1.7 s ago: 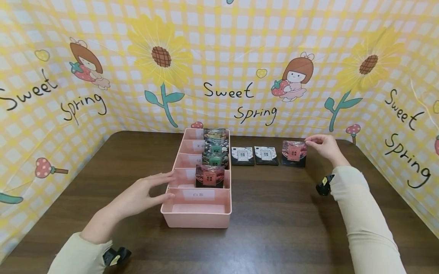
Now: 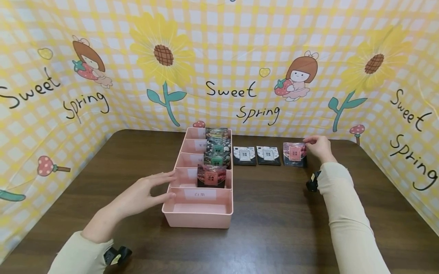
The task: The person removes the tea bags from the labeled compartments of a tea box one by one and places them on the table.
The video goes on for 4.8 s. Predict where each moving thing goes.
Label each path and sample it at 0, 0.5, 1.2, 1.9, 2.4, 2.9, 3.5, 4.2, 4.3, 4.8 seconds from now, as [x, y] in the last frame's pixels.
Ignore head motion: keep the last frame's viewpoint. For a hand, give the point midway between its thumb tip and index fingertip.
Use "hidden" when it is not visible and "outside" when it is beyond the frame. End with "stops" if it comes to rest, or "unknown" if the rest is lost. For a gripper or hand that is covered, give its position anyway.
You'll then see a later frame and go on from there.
red tea bag: [211, 177] [211, 177] [211, 177] [211, 177] [211, 177] [211, 177] [211, 177] [213, 177] [214, 176] [217, 167]
right hand: [296, 143] [296, 144] [288, 137] [261, 136] [240, 151] [222, 163] [217, 166] [217, 165] [218, 164] [224, 154]

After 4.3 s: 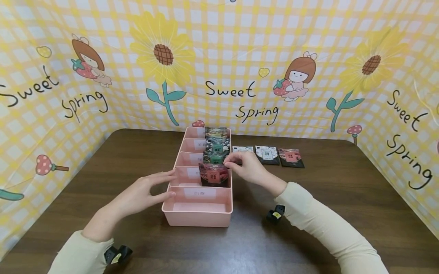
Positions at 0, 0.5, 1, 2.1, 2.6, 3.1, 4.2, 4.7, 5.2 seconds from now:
red tea bag: [214, 175] [217, 166] [218, 161] [239, 160] [244, 161] [249, 161] [251, 171] [248, 173] [246, 172]
right hand: [217, 163] [223, 153] [229, 149] [246, 146] [253, 148] [258, 150] [256, 159] [253, 160] [250, 160]

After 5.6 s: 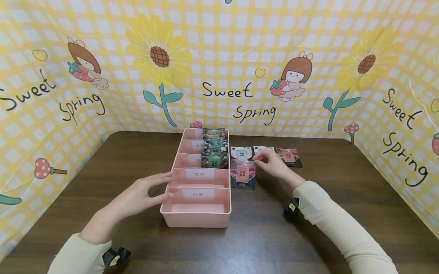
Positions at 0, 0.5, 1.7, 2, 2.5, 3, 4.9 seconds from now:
right hand: [246, 161] [246, 162] [245, 163] [245, 160] [240, 156] [228, 152] [218, 147]

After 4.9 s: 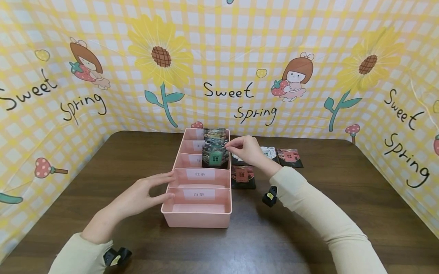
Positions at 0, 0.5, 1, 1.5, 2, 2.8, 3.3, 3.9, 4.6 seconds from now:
green tea bag: [215, 157] [217, 151] [219, 149] [225, 151] [233, 152] [245, 157] [253, 160] [263, 164] [272, 168]
right hand: [219, 147] [222, 140] [225, 138] [232, 140] [240, 142] [252, 146] [260, 150] [268, 153] [276, 157]

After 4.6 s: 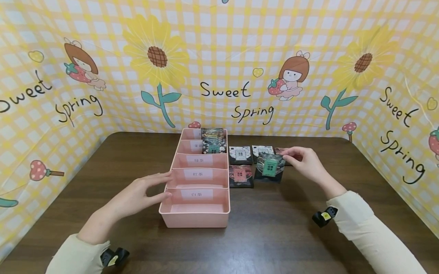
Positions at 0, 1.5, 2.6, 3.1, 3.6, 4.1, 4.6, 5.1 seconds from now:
right hand: [273, 156] [270, 160] [265, 162] [266, 162] [267, 162] [267, 161] [260, 154] [250, 151]

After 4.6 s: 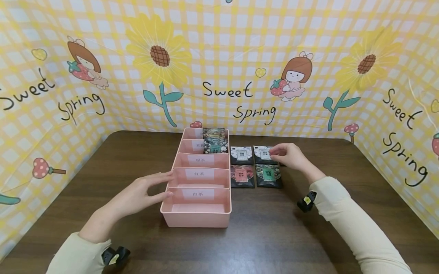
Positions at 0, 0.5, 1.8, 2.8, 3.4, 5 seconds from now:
right hand: [262, 154] [251, 151] [225, 142] [220, 141] [220, 141] [222, 132]

